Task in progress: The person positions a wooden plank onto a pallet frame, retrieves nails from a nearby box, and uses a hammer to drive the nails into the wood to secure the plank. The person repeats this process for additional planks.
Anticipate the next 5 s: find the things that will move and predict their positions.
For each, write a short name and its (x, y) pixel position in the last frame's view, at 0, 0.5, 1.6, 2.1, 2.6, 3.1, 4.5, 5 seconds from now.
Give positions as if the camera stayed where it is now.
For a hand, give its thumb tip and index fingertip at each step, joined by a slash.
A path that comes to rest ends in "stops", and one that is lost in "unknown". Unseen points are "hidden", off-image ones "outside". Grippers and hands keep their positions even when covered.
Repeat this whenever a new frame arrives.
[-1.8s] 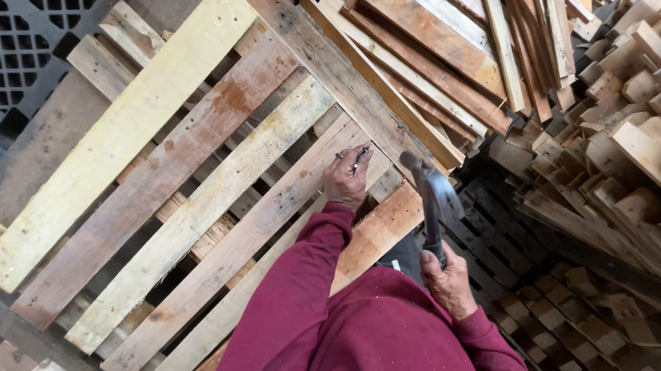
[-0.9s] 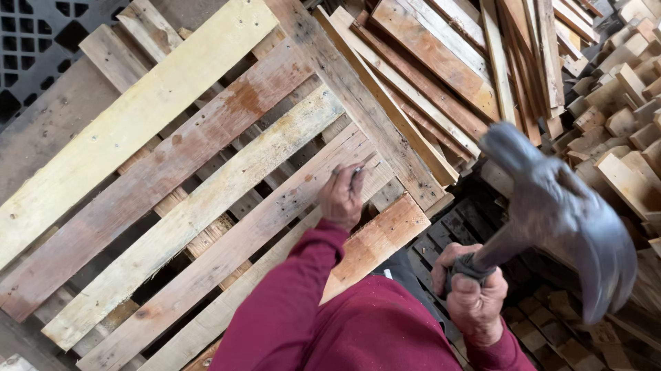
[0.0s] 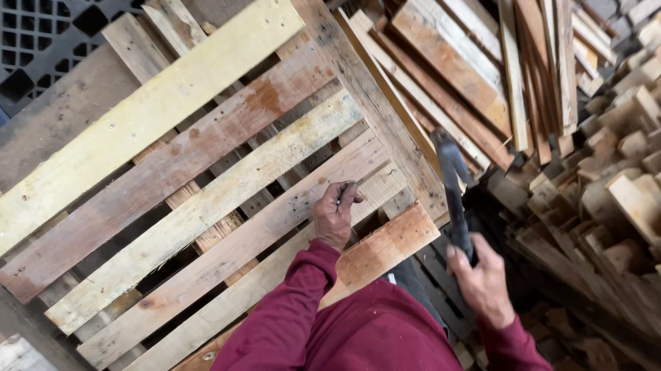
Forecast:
claw hammer with black handle: (455, 201) (428, 168) (420, 228) (424, 229) (424, 227) (439, 227) (436, 230) (263, 179)
handful of dark nails: (341, 196) (356, 201) (382, 180) (383, 181) (382, 182) (386, 184) (291, 273) hidden
left hand: (354, 187)/(354, 184) (367, 191)/(363, 186) (393, 177)/(390, 171) (392, 177)/(392, 170) (391, 178)/(393, 168) (392, 181)/(395, 170) (308, 258)/(290, 252) (270, 290)/(234, 278)
right hand: (455, 243)/(458, 241) (468, 208)/(485, 191) (417, 269)/(417, 278) (424, 262)/(422, 275) (423, 260)/(422, 274) (435, 270)/(428, 278) (429, 274)/(435, 274) (294, 190)/(292, 169)

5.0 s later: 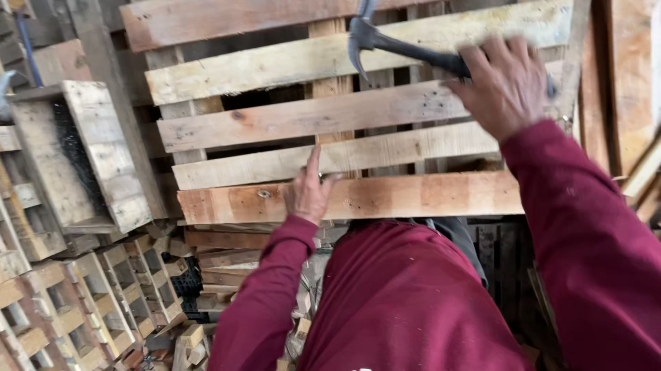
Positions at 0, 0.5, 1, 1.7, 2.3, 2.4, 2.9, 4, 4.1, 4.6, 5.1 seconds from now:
claw hammer with black handle: (423, 55) (439, 34) (439, 34) (439, 34) (439, 34) (439, 34) (438, 25) (509, 227) (505, 218) outside outside
pale cream wooden plank: (341, 157) (352, 158) (367, 162) (368, 160) (369, 161) (370, 159) (353, 161) stops
handful of dark nails: hidden hidden hidden hidden hidden (479, 152) (495, 145) (507, 115) (510, 119) (510, 124) (510, 129)
left hand: (341, 177)/(315, 147) (335, 180)/(324, 140) (328, 187)/(318, 149) (481, 174)/(482, 129) (492, 176)/(493, 133) (500, 161)/(497, 135) (509, 147)/(508, 126) (515, 119)/(519, 117) (519, 122)/(521, 119) (520, 125)/(518, 124) (521, 128)/(519, 127)
right hand: (448, 84)/(466, 57) (561, 133)/(567, 126) (556, 152)/(558, 148) (556, 151)/(557, 148) (543, 158)/(544, 154) (554, 156)/(552, 151) (494, 49)/(506, 9) (480, 249)/(473, 252) (477, 244)/(468, 249) (659, 302)/(601, 281) (614, 271)/(576, 269)

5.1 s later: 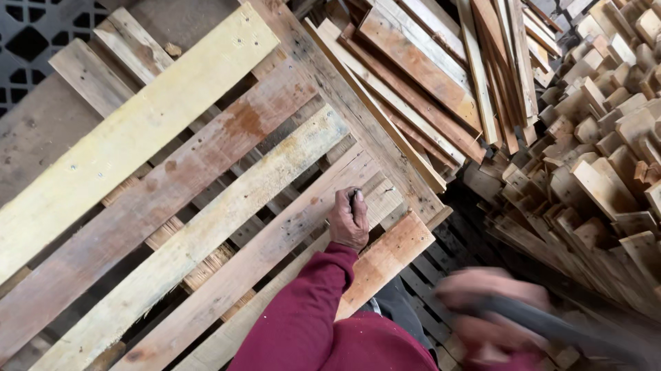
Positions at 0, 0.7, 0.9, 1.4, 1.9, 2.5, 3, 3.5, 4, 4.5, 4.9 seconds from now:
claw hammer with black handle: (547, 325) (474, 216) (585, 339) (432, 253) (434, 259) (420, 246) (452, 236) (444, 236) (433, 240) (399, 242) (424, 274)
handful of dark nails: (353, 199) (345, 194) (340, 194) (361, 201) (377, 208) (346, 194) (343, 195) (343, 192) (343, 192) (328, 210) (396, 227)
left hand: (359, 195)/(358, 192) (355, 191)/(352, 189) (352, 188)/(350, 189) (376, 198)/(374, 194) (391, 207)/(388, 201) (353, 189)/(352, 184) (349, 188)/(346, 180) (349, 187)/(347, 180) (353, 185)/(346, 179) (345, 204)/(344, 205) (396, 219)/(399, 222)
right hand: (476, 283)/(459, 289) (461, 266)/(450, 275) (488, 305)/(467, 284) (422, 282)/(420, 287) (424, 297)/(419, 302) (432, 283)/(425, 297) (455, 282)/(445, 294) (452, 277)/(443, 289) (434, 273)/(430, 288) (407, 283)/(410, 292) (418, 307)/(418, 314)

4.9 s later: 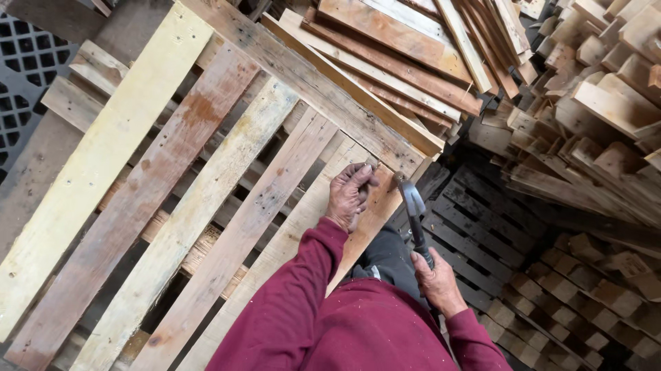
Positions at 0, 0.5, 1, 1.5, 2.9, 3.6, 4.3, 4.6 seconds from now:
claw hammer with black handle: (415, 225) (421, 224) (429, 220) (426, 213) (421, 220) (442, 210) (519, 208) (642, 230)
orange-brown wooden plank: (359, 232) (359, 232) (359, 232) (359, 232) (296, 283) (279, 302) stops
handful of dark nails: (366, 177) (367, 175) (370, 178) (330, 159) (342, 212) (360, 198) (336, 205) (329, 197)
left hand: (363, 169)/(369, 172) (380, 174)/(376, 169) (379, 177)/(379, 166) (340, 144)/(338, 146) (350, 211)/(344, 207) (376, 187)/(370, 182) (336, 190)/(331, 184) (328, 192)/(326, 186)
right hand: (412, 257)/(415, 264) (419, 258)/(419, 269) (436, 253)/(430, 266) (442, 241)/(435, 254) (429, 245)/(434, 260) (459, 234)/(459, 241) (474, 236)/(473, 234) (623, 246)/(557, 233)

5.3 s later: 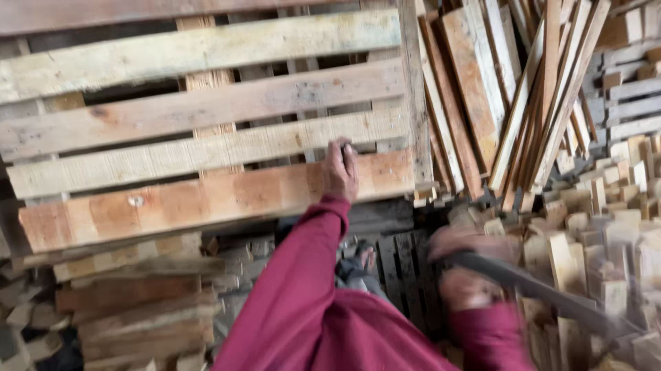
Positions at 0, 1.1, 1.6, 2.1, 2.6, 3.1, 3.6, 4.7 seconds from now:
claw hammer with black handle: (537, 291) (351, 138) (194, 31) (164, 64) (137, 78) stops
handful of dark nails: (346, 153) (270, 120) (223, 146) (181, 150) outside outside outside outside
left hand: (349, 142)/(349, 137) (267, 104)/(277, 103) (203, 128)/(215, 133) (152, 122)/(165, 118) outside outside outside outside
right hand: (470, 251)/(473, 241) (351, 177)/(359, 190) (243, 74)/(242, 34) (199, 115)/(205, 88) outside outside outside outside

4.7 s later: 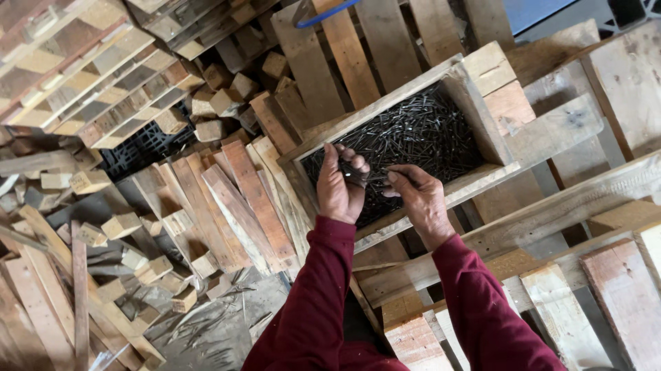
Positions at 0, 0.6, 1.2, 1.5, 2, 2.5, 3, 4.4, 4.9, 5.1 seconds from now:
handful of dark nails: (353, 173) (474, 240) outside outside outside outside outside outside outside outside
left hand: (324, 147)/(339, 150) (480, 207)/(499, 226) (515, 340)/(536, 354) outside outside outside outside outside outside outside
right hand: (391, 174)/(385, 169) (506, 267)/(502, 256) outside outside outside outside outside outside outside outside

